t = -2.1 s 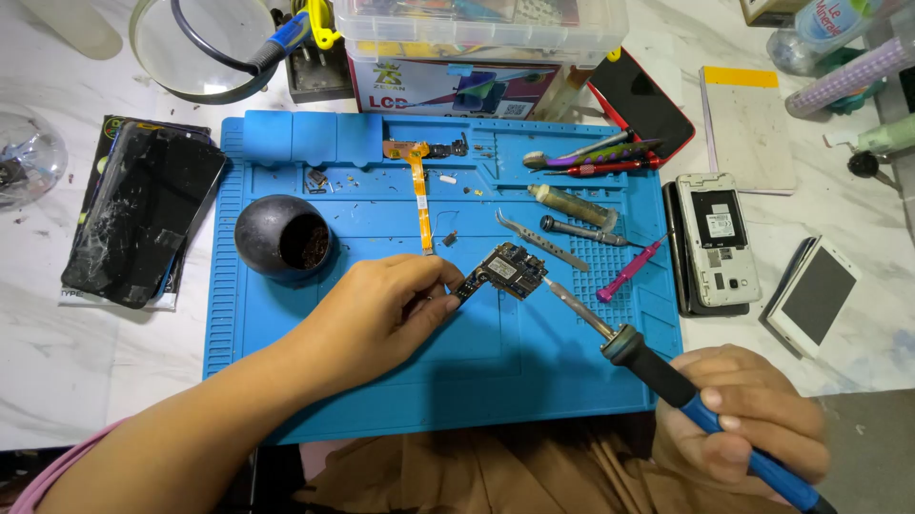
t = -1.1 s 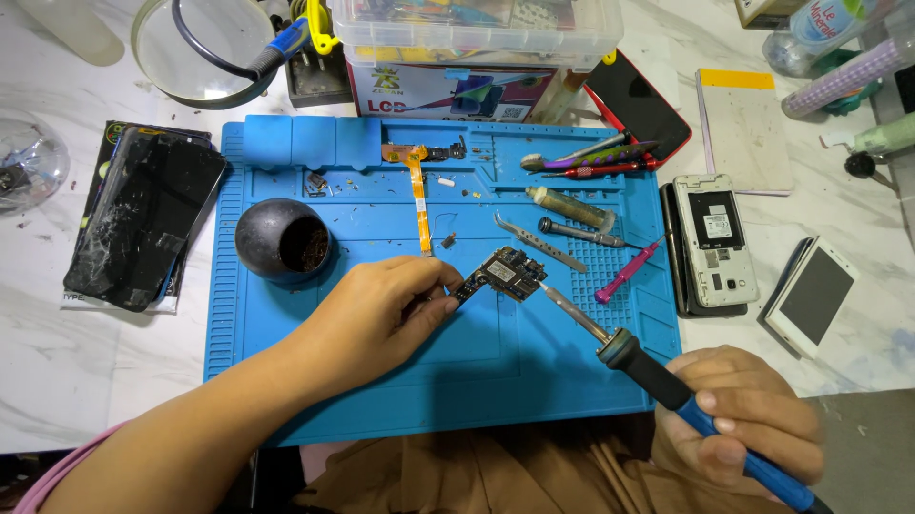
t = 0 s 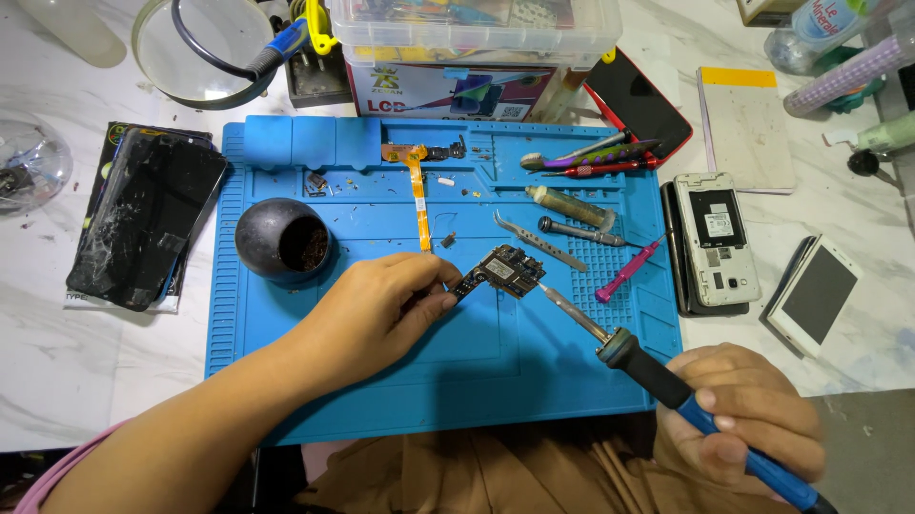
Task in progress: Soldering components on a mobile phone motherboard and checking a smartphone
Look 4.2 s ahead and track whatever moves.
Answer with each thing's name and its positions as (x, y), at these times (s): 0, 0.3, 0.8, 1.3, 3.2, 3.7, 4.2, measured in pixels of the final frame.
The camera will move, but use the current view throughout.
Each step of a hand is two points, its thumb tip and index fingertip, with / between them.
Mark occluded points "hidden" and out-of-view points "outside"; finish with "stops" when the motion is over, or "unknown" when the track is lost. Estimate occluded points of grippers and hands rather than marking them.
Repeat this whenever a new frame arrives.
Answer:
phone motherboard: (502, 273) (505, 279) (505, 279) (503, 277) (484, 300) (491, 327) (484, 326)
blue and black soldering iron: (679, 398) (675, 398) (674, 399) (674, 399) hidden (671, 360) (667, 381)
left hand: (452, 300)/(451, 292) (453, 303)/(454, 297) (452, 303)/(452, 297) (452, 300)/(452, 296) (450, 324)/(466, 295) (463, 357)/(454, 331) (443, 328)/(439, 329)

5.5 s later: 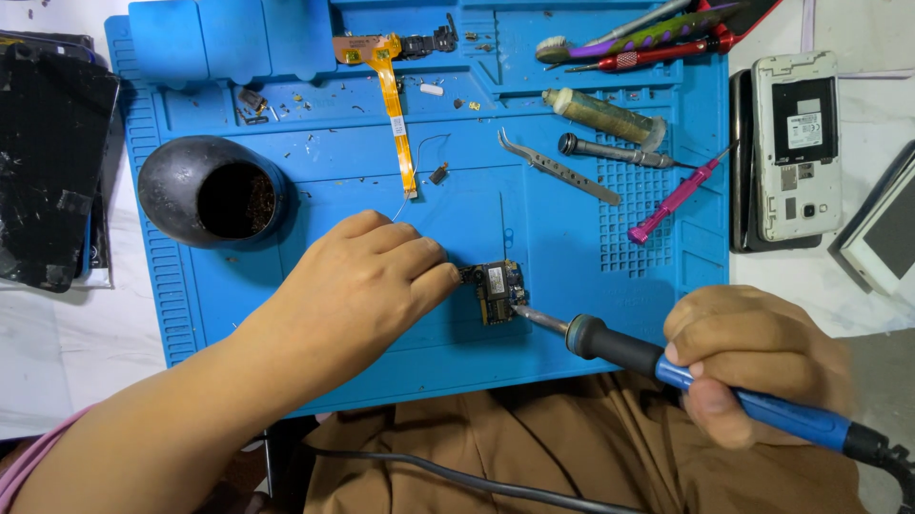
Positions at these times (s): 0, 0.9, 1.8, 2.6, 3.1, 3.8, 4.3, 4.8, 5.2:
right hand: (700, 375)/(704, 373) (705, 383)/(703, 380) (701, 395)/(698, 390) (709, 394)/(705, 388) (703, 396)/(701, 392) stops

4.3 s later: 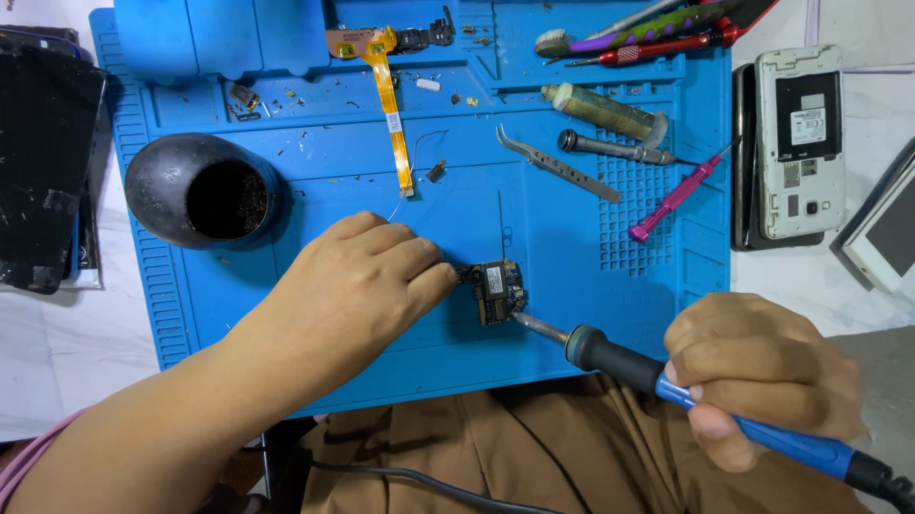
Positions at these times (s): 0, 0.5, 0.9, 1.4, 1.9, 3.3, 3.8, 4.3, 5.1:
left hand: (422, 275)/(427, 285) (422, 274)/(431, 284) (421, 272)/(430, 282) (419, 272)/(423, 288) (423, 272)/(426, 287) (377, 276)/(383, 262) (388, 227)/(343, 213) (359, 222)/(386, 219) (418, 277)/(410, 270)
right hand: (705, 406)/(706, 398) (710, 404)/(706, 398) (707, 404)/(708, 398) (706, 399)/(701, 394) (697, 417)/(692, 405) (695, 424)/(701, 408) (689, 422)/(695, 412) (685, 422)/(698, 410) (687, 411)/(699, 410)

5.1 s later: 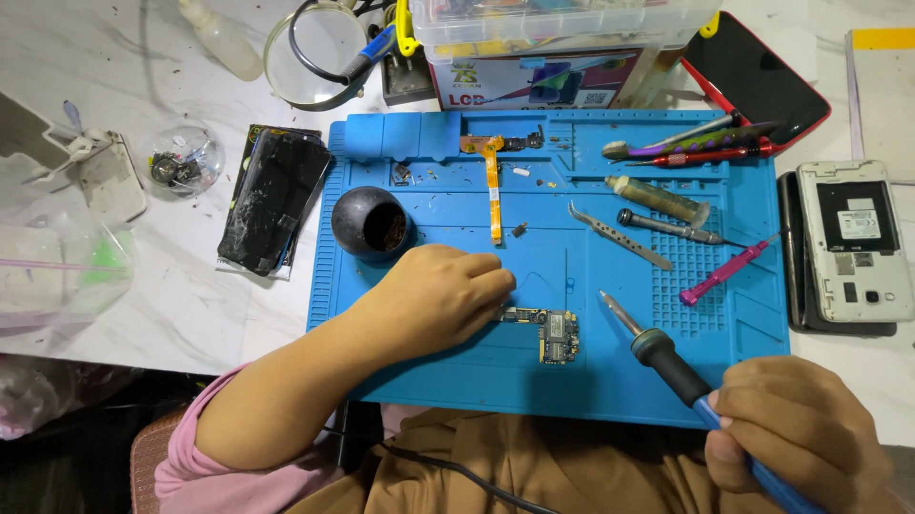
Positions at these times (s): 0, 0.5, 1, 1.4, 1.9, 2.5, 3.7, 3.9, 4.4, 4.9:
blue and black soldering iron: (693, 393) (706, 405) (705, 422) (694, 422) (690, 415) (680, 406) (688, 395) (693, 396) (702, 408) (699, 409)
red solder wire spool: hidden hidden hidden hidden hidden hidden hidden hidden (491, 321) (442, 328)
left hand: (498, 298)/(494, 290) (517, 298)/(513, 300) (521, 323)/(512, 324) (525, 312)/(515, 318) (533, 305)/(525, 310) (539, 309)/(531, 316) (529, 325)/(529, 325) (542, 314)/(532, 321) (539, 350)/(505, 306) (485, 343)/(494, 300)
right hand: (711, 427)/(722, 428) (731, 452)/(745, 443) (746, 467)/(752, 465) (738, 475)/(730, 460) (715, 457)/(716, 453) (704, 443)/(707, 439) (717, 442)/(719, 425) (719, 443)/(721, 428) (735, 461)/(734, 449) (732, 459)/(734, 448)

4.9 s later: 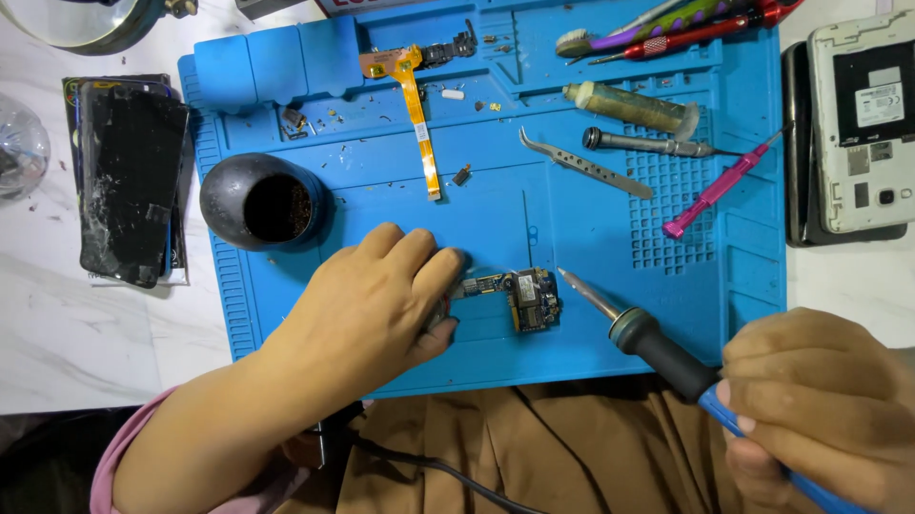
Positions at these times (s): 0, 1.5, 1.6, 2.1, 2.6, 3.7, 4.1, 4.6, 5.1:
phone motherboard: (519, 293) (492, 265) (482, 263) stops
blue and black soldering iron: (699, 387) (695, 388) (694, 388) (686, 388) (679, 392) (646, 386) stops
left hand: (442, 323)/(444, 274) (418, 270)/(393, 261) (410, 274)/(386, 255) (386, 306)/(399, 256) (437, 282)/(439, 297) (453, 262)/(429, 304) (454, 261)/(431, 302) stops
right hand: (744, 454)/(741, 428) (736, 456)/(735, 436) (736, 457)/(732, 435) (727, 452)/(731, 432) (712, 458)/(719, 428) (677, 434)/(684, 422) (675, 434)/(677, 417) stops

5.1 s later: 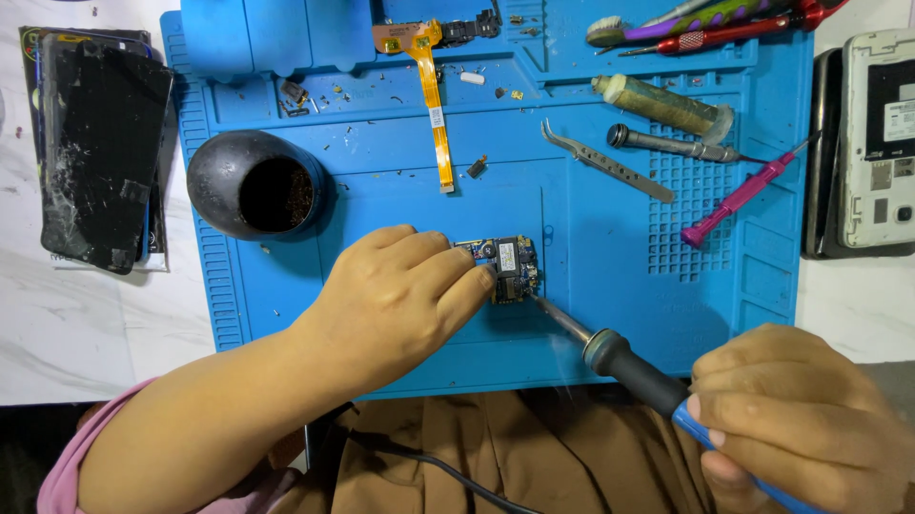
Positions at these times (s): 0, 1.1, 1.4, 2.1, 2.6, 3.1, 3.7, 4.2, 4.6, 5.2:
blue and black soldering iron: (673, 401) (676, 397) (683, 398) (684, 393) (705, 409) (697, 402) (704, 406) (704, 408) (704, 403) (711, 411)
left hand: (479, 256)/(453, 295) (473, 255)/(457, 289) (474, 255)/(457, 286) (440, 215)/(415, 242) (451, 237)/(413, 246) (449, 268)/(429, 250) (460, 261)/(413, 253) stops
right hand: (712, 452)/(706, 437) (721, 444)/(715, 421) (728, 446)/(725, 426) (730, 436)/(728, 419) (748, 439)/(742, 426) (720, 430)/(724, 415) (739, 439)/(734, 421) (739, 440)/(738, 423) (738, 431)/(737, 420) (750, 442)/(742, 424)

